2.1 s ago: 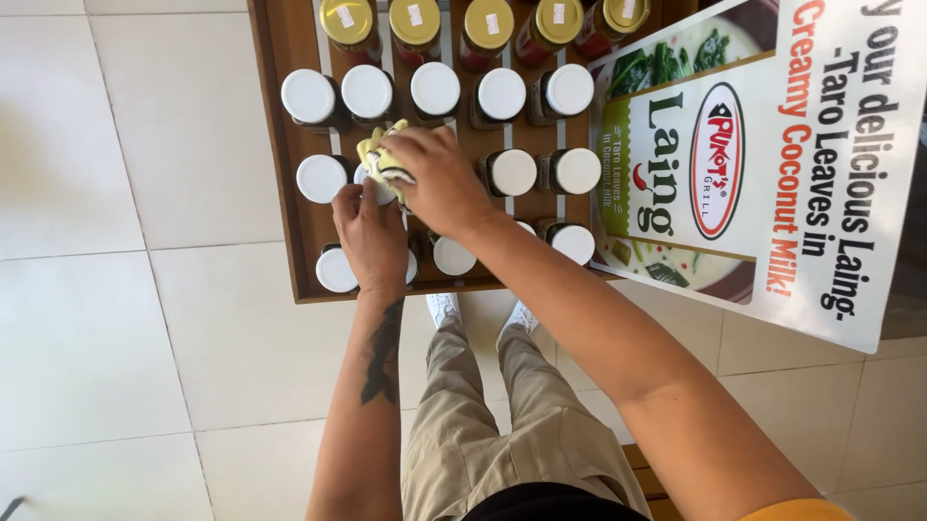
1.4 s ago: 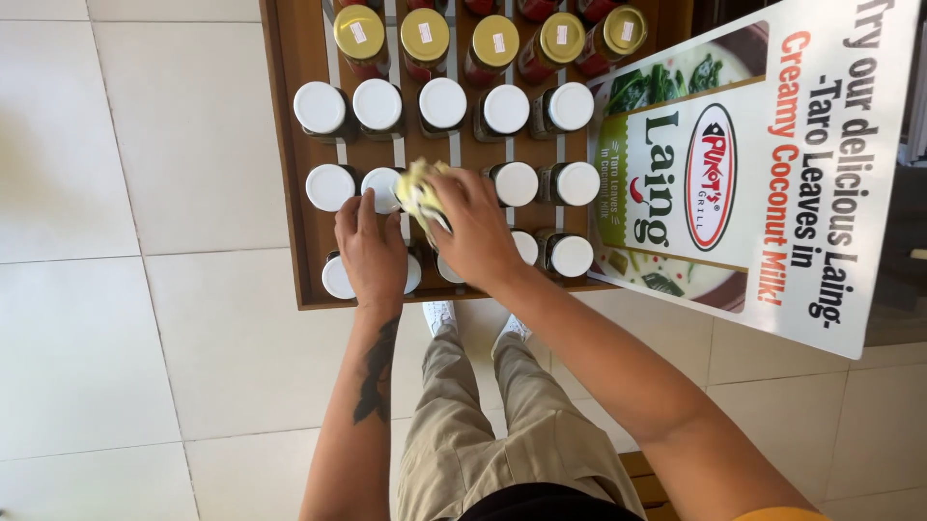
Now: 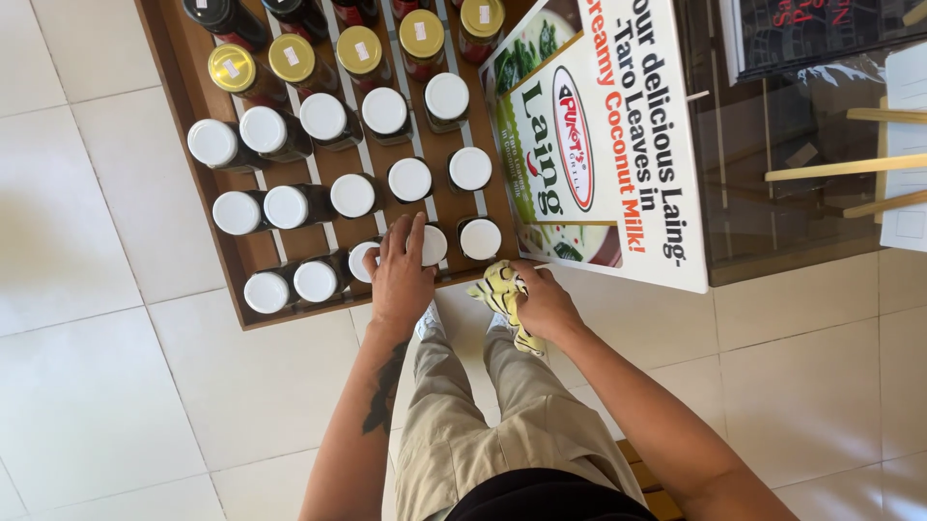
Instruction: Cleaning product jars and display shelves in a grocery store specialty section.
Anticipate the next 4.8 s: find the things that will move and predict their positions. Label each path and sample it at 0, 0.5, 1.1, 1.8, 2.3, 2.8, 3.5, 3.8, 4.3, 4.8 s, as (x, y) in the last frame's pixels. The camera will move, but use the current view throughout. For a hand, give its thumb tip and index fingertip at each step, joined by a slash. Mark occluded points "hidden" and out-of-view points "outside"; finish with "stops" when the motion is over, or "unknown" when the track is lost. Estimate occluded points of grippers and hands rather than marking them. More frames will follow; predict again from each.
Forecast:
yellow patterned cleaning cloth: (504, 297) (480, 237) (503, 264) (418, 246) (378, 262) (340, 264) (333, 274) (339, 284) (313, 182) (374, 232)
left hand: (432, 276)/(418, 218) (468, 269)/(462, 223) (442, 273)/(426, 226) (411, 281)/(389, 241) (352, 304)/(323, 260) (316, 310)/(289, 266) (352, 308)/(319, 273) (347, 306)/(325, 278) (321, 267)/(302, 238) (340, 241)/(300, 204)
right hand: (518, 298)/(518, 262) (487, 254)/(490, 219) (502, 285)/(514, 250) (436, 279)/(422, 233) (406, 292)/(374, 256) (366, 288)/(332, 247) (361, 287)/(329, 269) (368, 307)/(337, 292) (348, 209)/(315, 171) (412, 243)/(370, 233)

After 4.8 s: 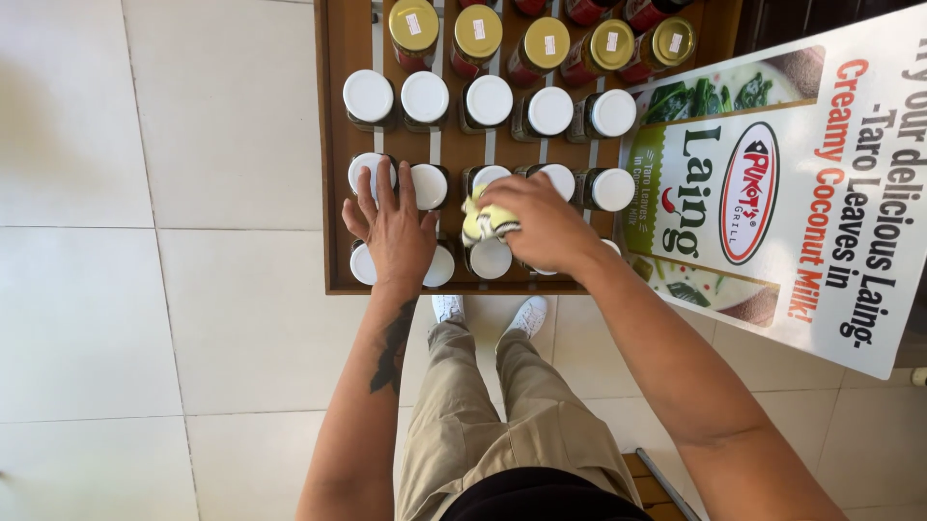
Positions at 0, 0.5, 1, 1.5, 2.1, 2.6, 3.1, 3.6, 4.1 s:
yellow patterned cleaning cloth: (487, 219) (521, 179) (547, 172) (538, 186) (613, 188) (558, 194) (591, 181) (568, 220) outside
left hand: (431, 216)/(403, 167) (440, 204)/(401, 164) (419, 212)/(408, 158) (444, 216)/(434, 158) (451, 206)/(469, 148) (413, 206)/(412, 153) (460, 209)/(451, 144) (549, 231)/(552, 179) (799, 273)/(792, 206)
right hand: (525, 239)/(481, 218) (537, 206)/(539, 164) (556, 203)/(558, 160) (558, 233)/(539, 189) (616, 208)/(634, 170) (562, 227)/(561, 188) (589, 216)/(602, 172) (581, 257)/(576, 211) outside

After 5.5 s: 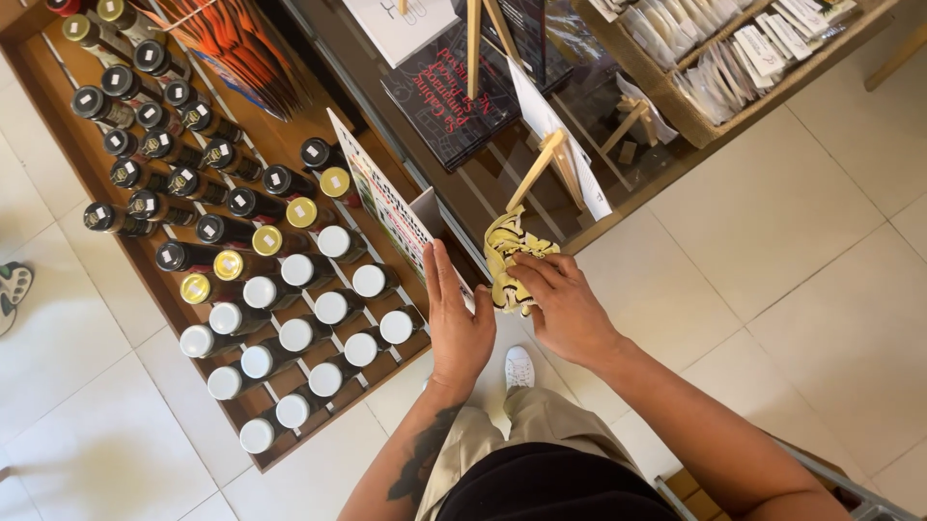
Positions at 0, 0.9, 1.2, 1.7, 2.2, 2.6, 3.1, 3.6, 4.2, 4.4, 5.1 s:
yellow patterned cleaning cloth: (514, 260) (537, 239) (541, 235) (522, 250) (504, 302) (421, 148) (405, 100) (415, 105) (426, 111) (418, 106) (408, 173)
left hand: (480, 288)/(435, 239) (535, 317)/(526, 267) (537, 312)/(527, 262) (506, 323)/(492, 280) (516, 346)/(495, 261) (431, 154)/(402, 106) (417, 117)/(402, 66) (435, 117)/(420, 84) (443, 134)/(431, 98) (433, 118)/(415, 83) (364, 201)/(377, 169)
right hand: (539, 306)/(512, 268) (565, 299)/(539, 263) (561, 293)/(541, 258) (552, 301)/(527, 260) (513, 300)/(502, 254) (461, 243)/(461, 196) (451, 238)/(440, 211) (445, 237)/(430, 222) (452, 261)/(438, 256) (455, 267)/(438, 260) (404, 180)/(403, 111)

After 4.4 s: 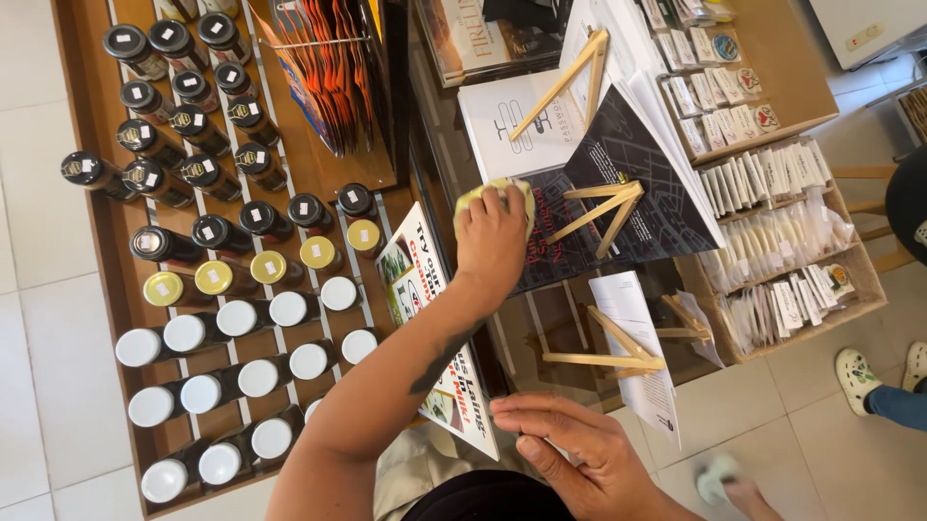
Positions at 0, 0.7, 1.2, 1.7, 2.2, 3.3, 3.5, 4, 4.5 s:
yellow patterned cleaning cloth: (497, 205) (516, 338) (473, 422) (384, 429) (374, 395) (388, 371) (376, 382) (391, 426) (369, 372)
left hand: (506, 222)/(505, 185) (447, 332)/(465, 294) (434, 400)/(447, 372) (369, 410)/(378, 399) (344, 416)/(317, 383) (365, 405)/(361, 368) (364, 409)/(362, 370) (363, 403)/(360, 367) (345, 423)/(327, 375)
right hand: (524, 443)/(504, 423) (509, 344)/(536, 278) (467, 446)/(475, 384) (396, 435)/(385, 390) (391, 421)/(367, 392) (393, 369)/(396, 347) (385, 391)/(378, 363) (391, 415)/(405, 394) (372, 395)/(365, 364)

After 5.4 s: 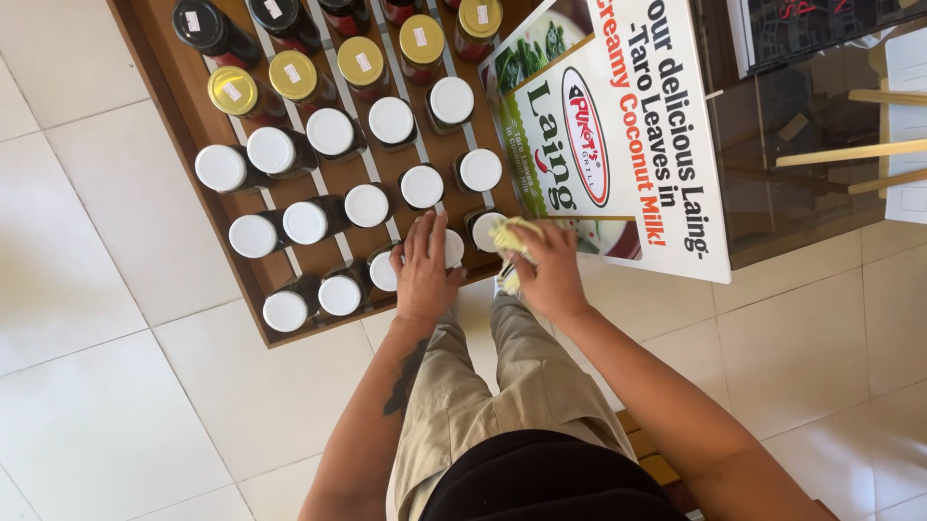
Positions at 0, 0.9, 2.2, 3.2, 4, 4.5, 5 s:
yellow patterned cleaning cloth: (514, 243) (493, 222) (443, 249) (408, 275) (349, 283) (305, 294) (298, 295)
left hand: (458, 272)/(437, 211) (468, 249)/(471, 214) (440, 267)/(425, 229) (386, 291)/(369, 256) (355, 306)/(310, 275) (327, 313)/(246, 296) (319, 313)/(252, 296)
right hand: (504, 258)/(500, 231) (491, 222)/(510, 208) (460, 262)/(448, 248) (418, 289)/(404, 275) (363, 304)/(347, 287) (328, 295)/(297, 288) (317, 314)/(299, 299)

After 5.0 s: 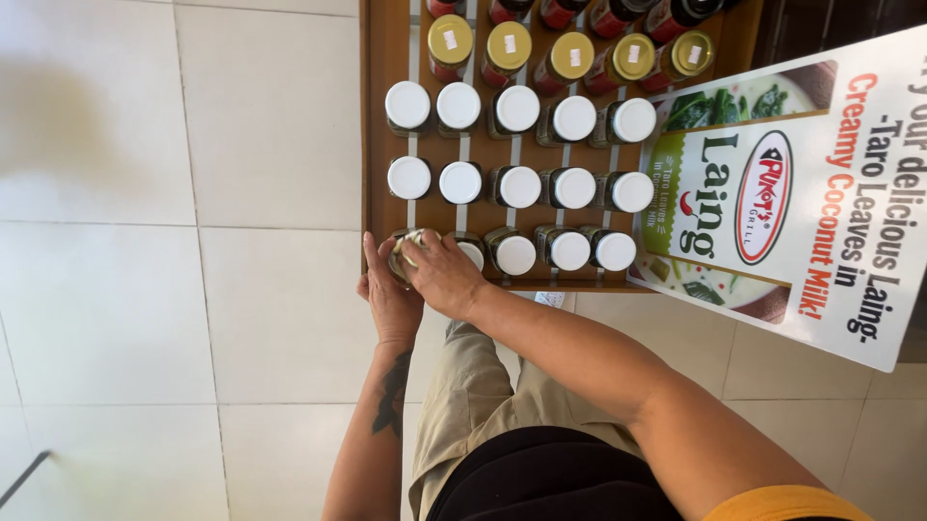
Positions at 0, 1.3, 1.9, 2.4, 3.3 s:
yellow patterned cleaning cloth: (408, 250) (625, 197) (563, 262) (618, 256) (542, 242)
left hand: (413, 273)/(366, 237) (542, 209)/(554, 172) (557, 295)/(558, 259) (458, 276)/(458, 238) (491, 279)/(494, 239)
right hand: (421, 274)/(407, 255) (628, 208)/(630, 177) (568, 270)/(565, 242) (611, 269)/(608, 241) (556, 255)/(549, 225)

